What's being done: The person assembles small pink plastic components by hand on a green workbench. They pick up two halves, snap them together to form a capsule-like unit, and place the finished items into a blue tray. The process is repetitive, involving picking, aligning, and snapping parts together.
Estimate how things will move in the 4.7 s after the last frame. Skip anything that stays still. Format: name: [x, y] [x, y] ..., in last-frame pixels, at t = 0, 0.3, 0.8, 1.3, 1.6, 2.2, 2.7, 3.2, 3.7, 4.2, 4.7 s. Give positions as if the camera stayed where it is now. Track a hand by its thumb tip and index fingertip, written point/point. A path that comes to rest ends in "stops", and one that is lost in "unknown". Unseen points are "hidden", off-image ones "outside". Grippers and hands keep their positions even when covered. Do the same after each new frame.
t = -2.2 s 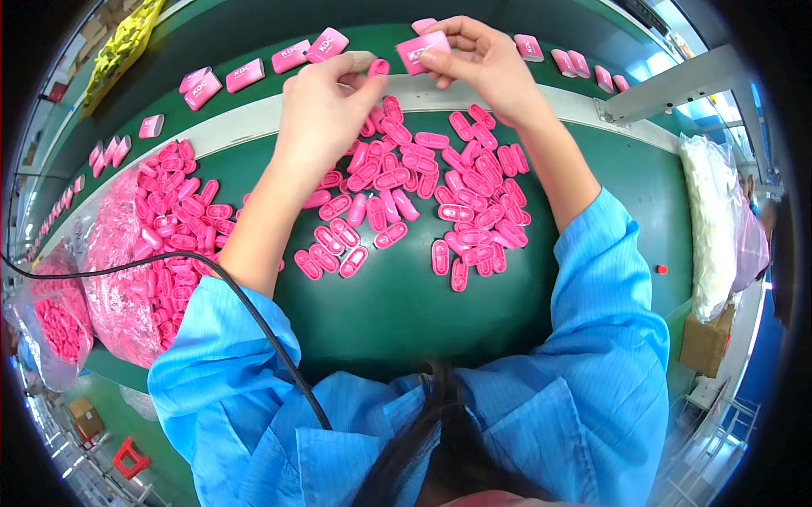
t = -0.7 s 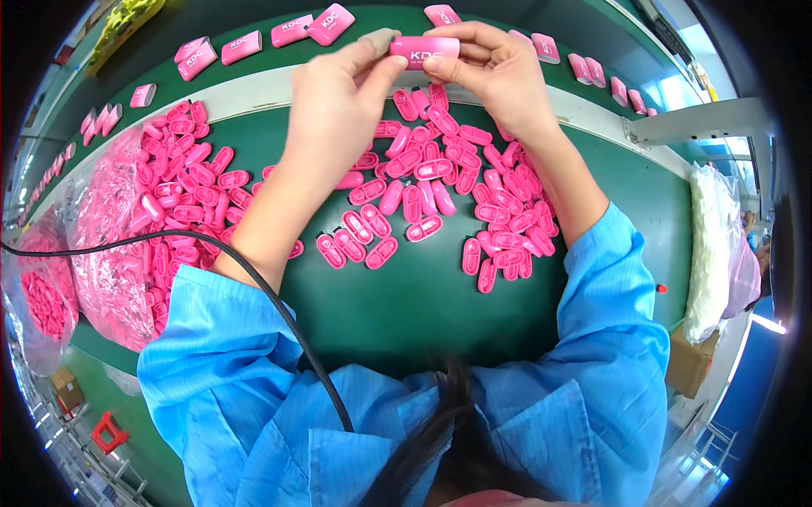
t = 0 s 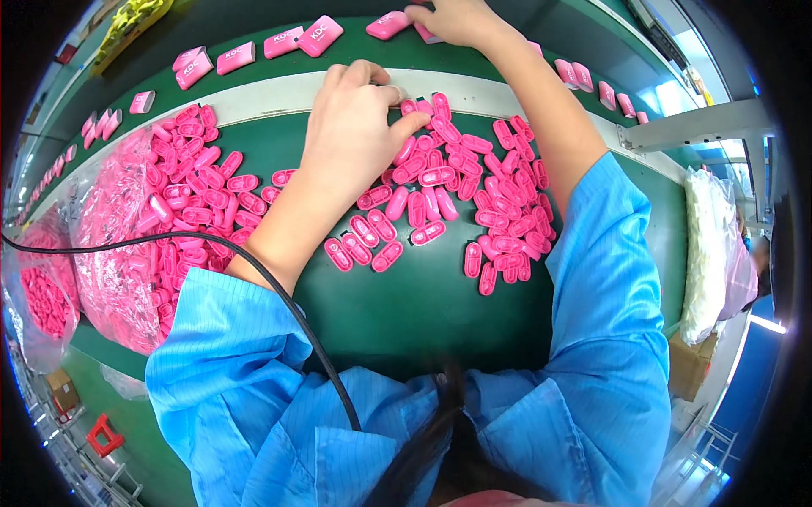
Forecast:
pink KDC shell: [429, 32] [439, 46] [436, 73] [441, 72] [437, 74] [436, 75] [385, 34] [326, 36] stops
pink KDC shell: [485, 45] [485, 45] [485, 45] [485, 45] [485, 45] [485, 45] [457, 49] [434, 53] [426, 75] [425, 68] [368, 35]
pink KDC shell: [548, 63] [548, 63] [548, 63] [548, 63] [548, 63] [548, 63] [548, 63] [548, 63] [548, 63] [548, 63] [433, 34]
pink oval end cap: [409, 109] [401, 83] [401, 66] [406, 61] [405, 67] hidden hidden hidden hidden hidden hidden
left hand: [417, 117]/[399, 96] [412, 92]/[407, 60] [408, 76]/[400, 55] [414, 72]/[407, 51] [417, 80]/[405, 56] [413, 88]/[404, 56] [370, 118]/[380, 84] [405, 89]/[406, 67] [406, 77]/[398, 55] [408, 95]/[395, 60] [443, 133]/[454, 116]
right hand: [412, 11]/[422, 7] [434, 38]/[443, 33] [442, 76]/[433, 59] [443, 77]/[436, 59] [446, 79]/[444, 57] [445, 83]/[443, 57] [393, 26]/[395, 22] [432, 51]/[442, 47] [436, 77]/[431, 60] [426, 76]/[433, 47] [426, 12]/[435, 6]

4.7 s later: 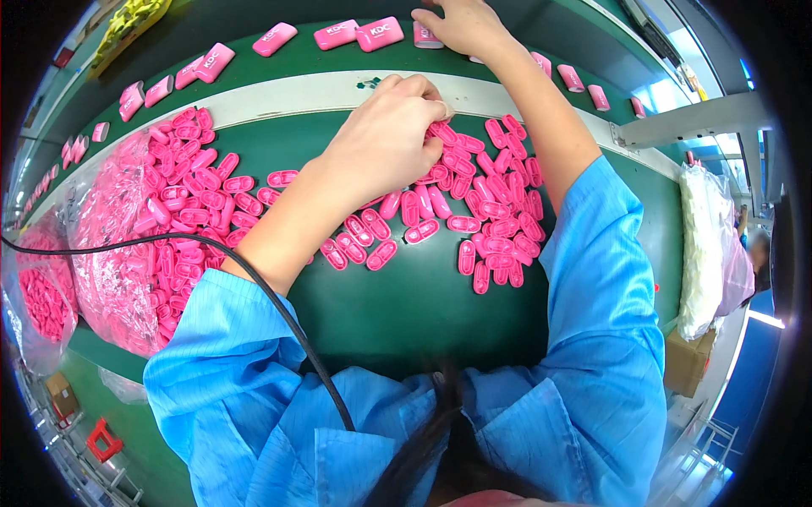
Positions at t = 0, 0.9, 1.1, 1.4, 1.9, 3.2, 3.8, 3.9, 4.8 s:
pink KDC shell: [428, 34] [430, 74] [430, 69] [434, 72] [420, 71] [347, 39] stops
pink KDC shell: [541, 67] [541, 67] [541, 67] [541, 67] [541, 67] [416, 63] [410, 64] [409, 66] [368, 37]
pink KDC shell: [560, 71] [560, 71] [560, 71] [560, 71] [560, 71] [560, 71] [560, 71] [560, 71] [409, 26]
left hand: [436, 134]/[447, 116] [404, 76]/[402, 64] [409, 70]/[404, 59] [409, 71]/[403, 61] [410, 94]/[400, 65] [388, 77]/[384, 65] [385, 72]/[380, 55] [385, 74]/[380, 57] [424, 107]/[400, 101]
right hand: [420, 12]/[429, 6] [439, 75]/[435, 60] [441, 71]/[439, 56] [446, 75]/[438, 61] [428, 77]/[436, 53] [415, 68]/[407, 52] [415, 76]/[410, 51] [414, 77]/[407, 53] [402, 22]/[420, 13]

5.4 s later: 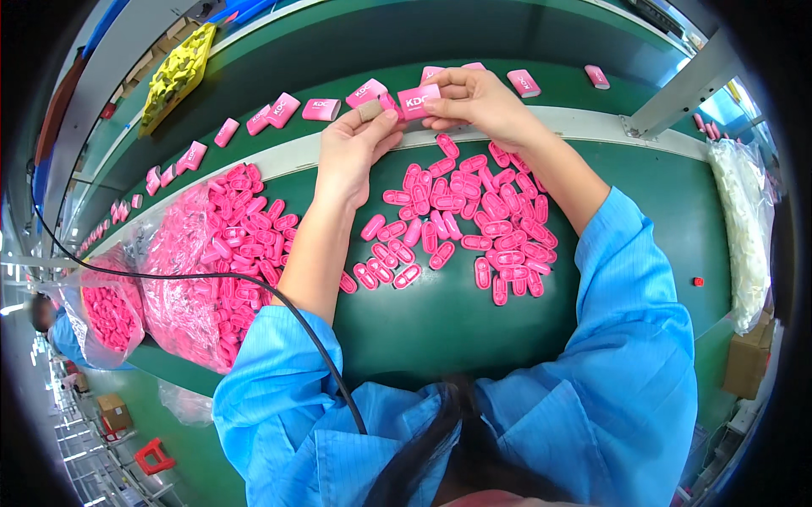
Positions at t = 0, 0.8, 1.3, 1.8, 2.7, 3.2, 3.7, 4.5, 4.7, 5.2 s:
pink KDC shell: [419, 101] [404, 109] [404, 109] [360, 99] [337, 101] stops
pink KDC shell: [433, 74] [433, 74] [433, 74] [422, 89] [405, 116] [403, 121] [392, 111] [341, 115] stops
pink KDC shell: [473, 67] [473, 67] [473, 67] [473, 67] [473, 67] [473, 67] [473, 67] [417, 108] [405, 123] [399, 125]
pink oval end cap: hidden hidden hidden hidden hidden hidden hidden [420, 174] [381, 137] [377, 124]
left hand: [395, 111]/[397, 109] [391, 119]/[380, 99] [396, 124]/[381, 97] [366, 118]/[347, 91] [389, 125]/[383, 106] [391, 127]/[386, 112] [387, 126]/[373, 108] [414, 181]/[403, 164] [392, 148]/[379, 127] [381, 133]/[376, 112]
right hand: [428, 102]/[419, 88] [423, 113]/[416, 94] [419, 113]/[415, 91] [364, 92]/[368, 83] [414, 114]/[409, 100] [418, 119]/[412, 104] [400, 111]/[401, 95] [419, 112]/[420, 89] [409, 129]/[405, 115] [406, 125]/[399, 112]

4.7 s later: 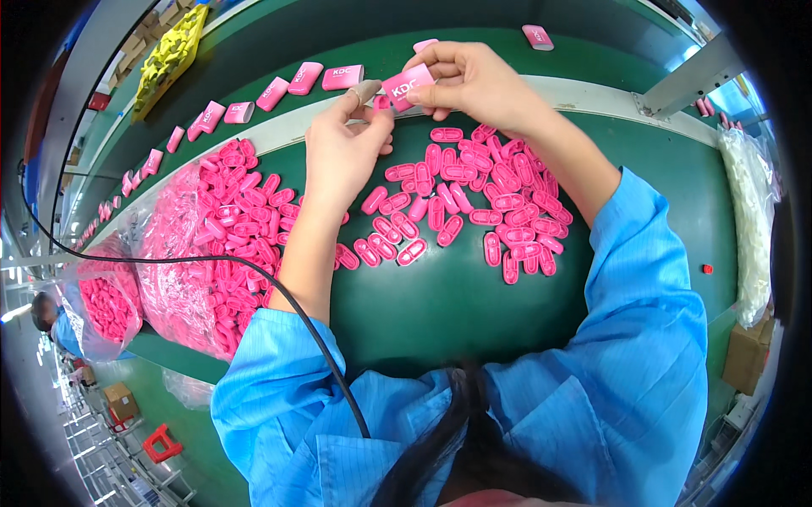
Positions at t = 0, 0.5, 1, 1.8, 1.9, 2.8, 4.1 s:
pink KDC shell: [409, 86] [399, 90] [396, 93] [287, 89] stops
pink KDC shell: [425, 46] [425, 46] [425, 46] [401, 62] [404, 61] [404, 76] [351, 68]
pink KDC shell: [537, 37] [537, 37] [537, 37] [537, 37] [537, 37] [537, 37] [455, 42]
pink oval end cap: hidden hidden hidden [402, 146] [401, 122] [380, 76] hidden
left hand: [394, 114]/[380, 93] [382, 99]/[376, 77] [385, 103]/[377, 81] [403, 154]/[401, 134] [401, 128]/[394, 110] [391, 86]/[390, 71] [439, 115]/[435, 97]
right hand: [412, 94]/[408, 80] [409, 90]/[401, 77] [410, 91]/[401, 73] [394, 52]/[405, 50] [398, 54]/[407, 53] [416, 81]/[410, 65] [456, 39]/[460, 23]

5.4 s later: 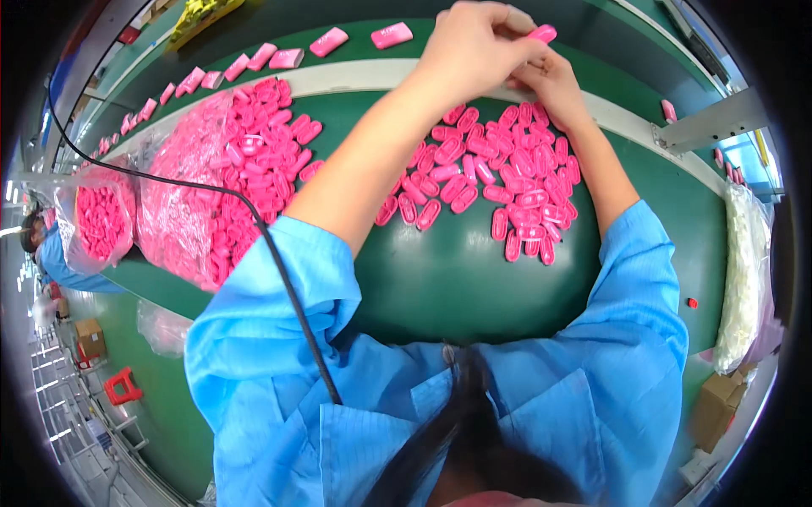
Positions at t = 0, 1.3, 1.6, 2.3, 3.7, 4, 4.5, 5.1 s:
pink KDC shell: hidden hidden hidden [492, 61] [488, 57] [489, 52] [484, 57] [478, 48]
pink oval end cap: [540, 34] hidden hidden [438, 58] [462, 50] [457, 49] [461, 55] hidden
right hand: [507, 61]/[505, 52] [435, 131]/[420, 105] [439, 188]/[415, 168] [481, 68]/[483, 58] [490, 60]/[481, 49] [492, 57]/[484, 49] [491, 64]/[485, 49] [482, 53]/[480, 40]

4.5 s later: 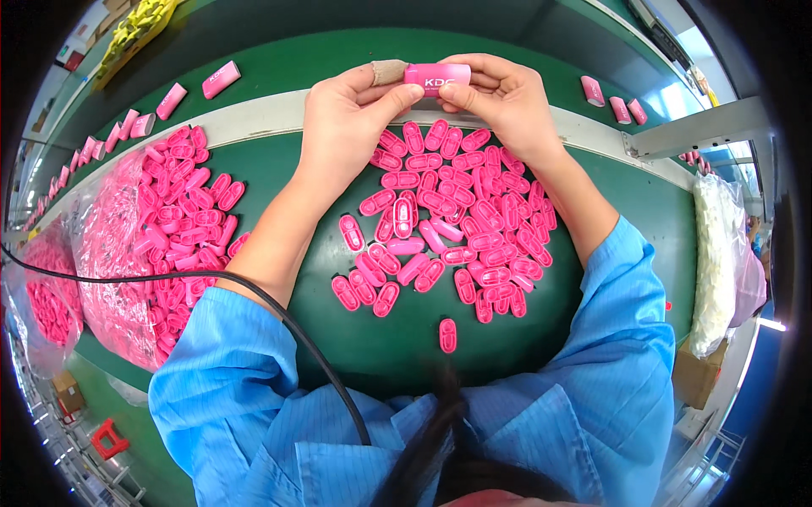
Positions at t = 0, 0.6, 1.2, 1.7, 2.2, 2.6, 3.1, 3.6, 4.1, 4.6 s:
pink KDC shell: [438, 80] [431, 67] [423, 36] stops
pink KDC shell: [593, 90] [593, 90] [570, 79] [436, 79] [436, 88] [438, 94] [440, 86] [425, 74] [403, 51] [399, 51]
pink KDC shell: [619, 109] [619, 109] [619, 109] [619, 109] [619, 109] [619, 109] [619, 109] [619, 109] [619, 109] [552, 77]
pink oval end cap: [414, 138] [414, 138] [427, 117] [410, 84] [406, 84] [409, 90] hidden hidden hidden hidden
left hand: [415, 89]/[409, 68] [405, 89]/[396, 52] [424, 126]/[422, 103] [420, 93]/[418, 75] [417, 98]/[409, 80] [422, 105]/[411, 83] [414, 107]/[410, 68] [384, 97]/[395, 53] [354, 138]/[375, 93] [412, 125]/[414, 102]
right hand: [447, 87]/[439, 66] [435, 73]/[434, 53] [566, 62]/[571, 54] [446, 82]/[443, 61] [447, 94]/[442, 78] [449, 103]/[449, 81] [450, 94]/[451, 75] [433, 85]/[440, 58] [416, 45]/[422, 39] [543, 71]/[549, 67]

